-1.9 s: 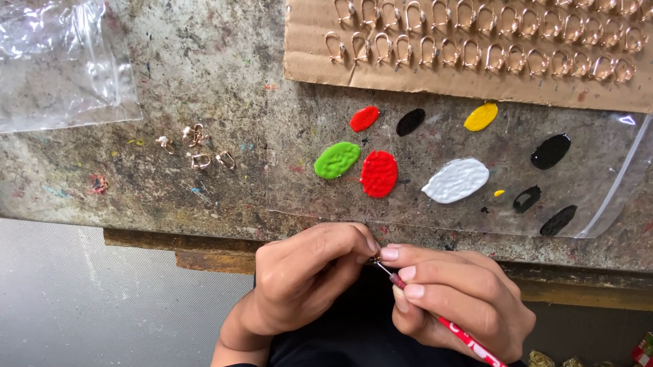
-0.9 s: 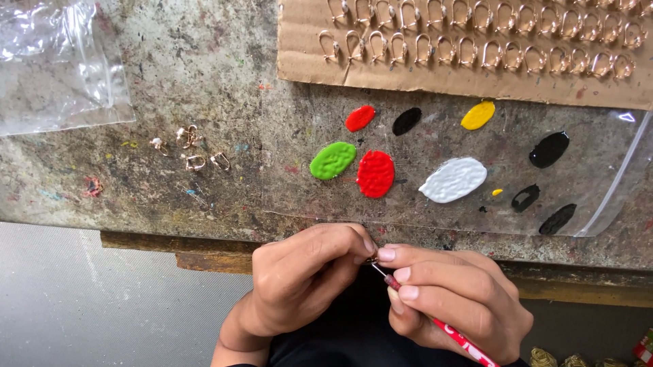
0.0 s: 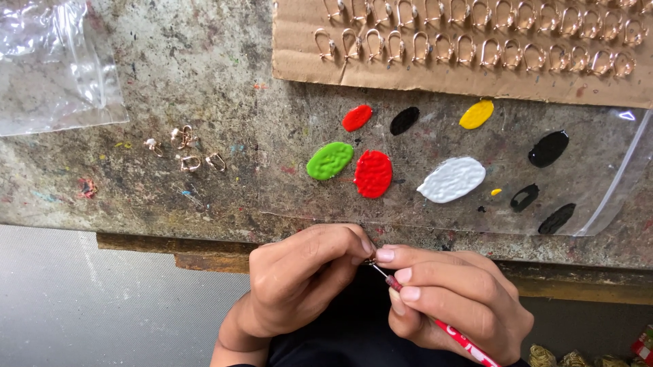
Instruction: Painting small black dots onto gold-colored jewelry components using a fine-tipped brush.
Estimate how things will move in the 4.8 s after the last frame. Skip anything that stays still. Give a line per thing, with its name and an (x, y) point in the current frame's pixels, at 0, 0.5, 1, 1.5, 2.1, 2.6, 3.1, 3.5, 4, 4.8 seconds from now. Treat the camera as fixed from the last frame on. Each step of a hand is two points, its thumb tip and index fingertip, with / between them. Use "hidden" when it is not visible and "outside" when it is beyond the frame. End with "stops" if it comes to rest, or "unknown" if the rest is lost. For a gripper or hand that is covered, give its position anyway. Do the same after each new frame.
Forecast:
red fine-tipped brush: (444, 326) (456, 327) (461, 332) outside outside (463, 344) (448, 333) (445, 329) stops
left hand: (355, 252)/(360, 255) (353, 253)/(358, 256) (355, 254)/(358, 256) (352, 256)/(350, 261) (359, 266)/(349, 263) (355, 261)/(358, 265) (354, 257)/(355, 262) stops
right hand: (393, 290)/(410, 294) (401, 292)/(426, 296) (419, 301)/(418, 303) (633, 354)/(605, 326) outside (402, 301)/(425, 304) (394, 299)/(405, 303) (395, 296)/(404, 297) stops

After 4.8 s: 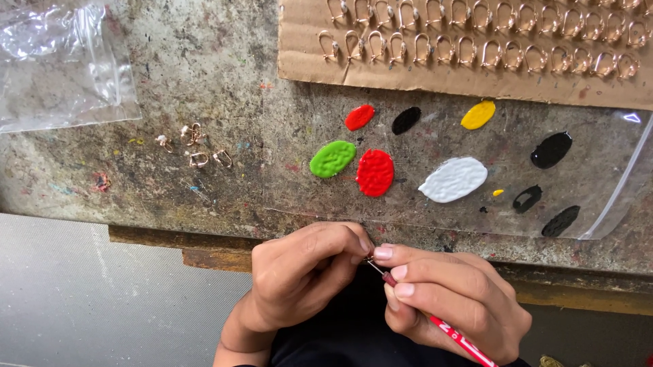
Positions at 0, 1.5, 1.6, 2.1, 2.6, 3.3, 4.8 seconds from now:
red fine-tipped brush: (437, 321) (440, 322) (449, 330) (649, 279) (622, 282) (633, 310) (455, 322)
right hand: (388, 288)/(399, 287) (393, 291)/(409, 291) (399, 296)/(425, 300) (605, 214)/(627, 240) (576, 223)/(610, 245) (607, 267)/(607, 277) (399, 279)/(415, 288)

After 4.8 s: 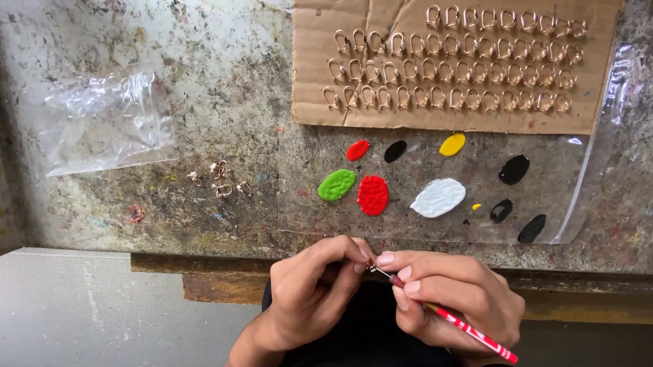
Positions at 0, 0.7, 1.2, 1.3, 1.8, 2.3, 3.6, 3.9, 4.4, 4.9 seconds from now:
red fine-tipped brush: (446, 315) (610, 306) (588, 291) (591, 293) (604, 307) (454, 328) (437, 318) stops
right hand: (397, 283)/(410, 288) (580, 260)/(595, 279) (557, 257)/(568, 264) (559, 256)/(572, 266) (573, 273)/(588, 281) (402, 300)/(416, 300) (386, 289)/(403, 294) stops

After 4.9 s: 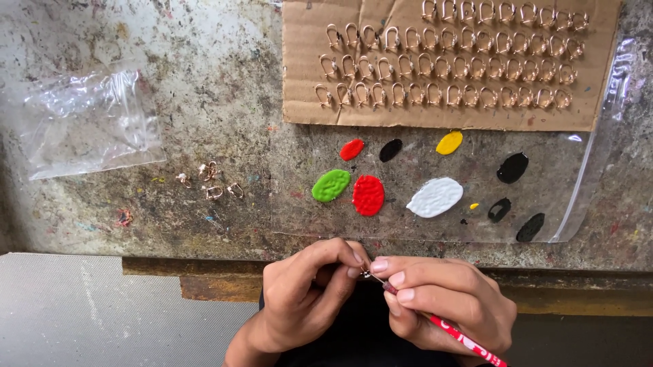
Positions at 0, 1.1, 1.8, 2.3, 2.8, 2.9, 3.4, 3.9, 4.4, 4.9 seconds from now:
red fine-tipped brush: (439, 321) (438, 323) (437, 323) (438, 323) (438, 324) (438, 324) (439, 323) (458, 322) (441, 317) (462, 341)
left hand: (353, 265)/(354, 261) (353, 265)/(354, 261) (353, 265)/(354, 261) (354, 265)/(355, 261) (354, 265)/(356, 259) (354, 265)/(355, 261) (352, 264)/(355, 261) (358, 267)/(357, 266) (357, 275)/(354, 279) (365, 285)/(359, 285)
right hand: (385, 290)/(403, 294) (387, 293)/(403, 296) (385, 296)/(402, 297) (385, 294)/(401, 297) (386, 294)/(402, 298) (387, 294)/(402, 298) (388, 294)/(403, 297) (416, 297)/(436, 299) (411, 297)/(418, 297) (411, 311)/(427, 315)

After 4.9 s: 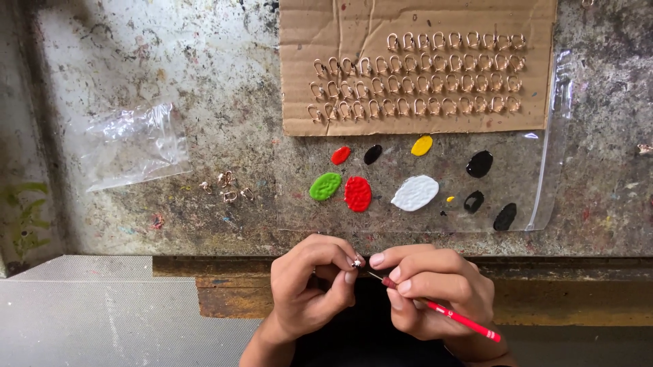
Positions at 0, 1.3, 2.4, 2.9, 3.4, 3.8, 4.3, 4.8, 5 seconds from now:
red fine-tipped brush: (435, 307) (435, 303) (559, 207) (588, 257) (613, 293) (425, 300) (418, 303) stops
small gold jewelry component: (356, 263) (353, 273) (369, 283) (364, 278) (356, 280) (345, 288) stops
left hand: (353, 266)/(348, 268) (352, 269)/(350, 267) (363, 277)/(358, 282) (358, 272)/(355, 276) (346, 267)/(345, 273) (342, 273)/(341, 273) stops
right hand: (391, 286)/(405, 288) (394, 283)/(406, 283) (510, 181)/(522, 184) (542, 227)/(548, 234) (561, 262)/(584, 268) (384, 297)/(395, 294) (376, 300)/(387, 297) stops

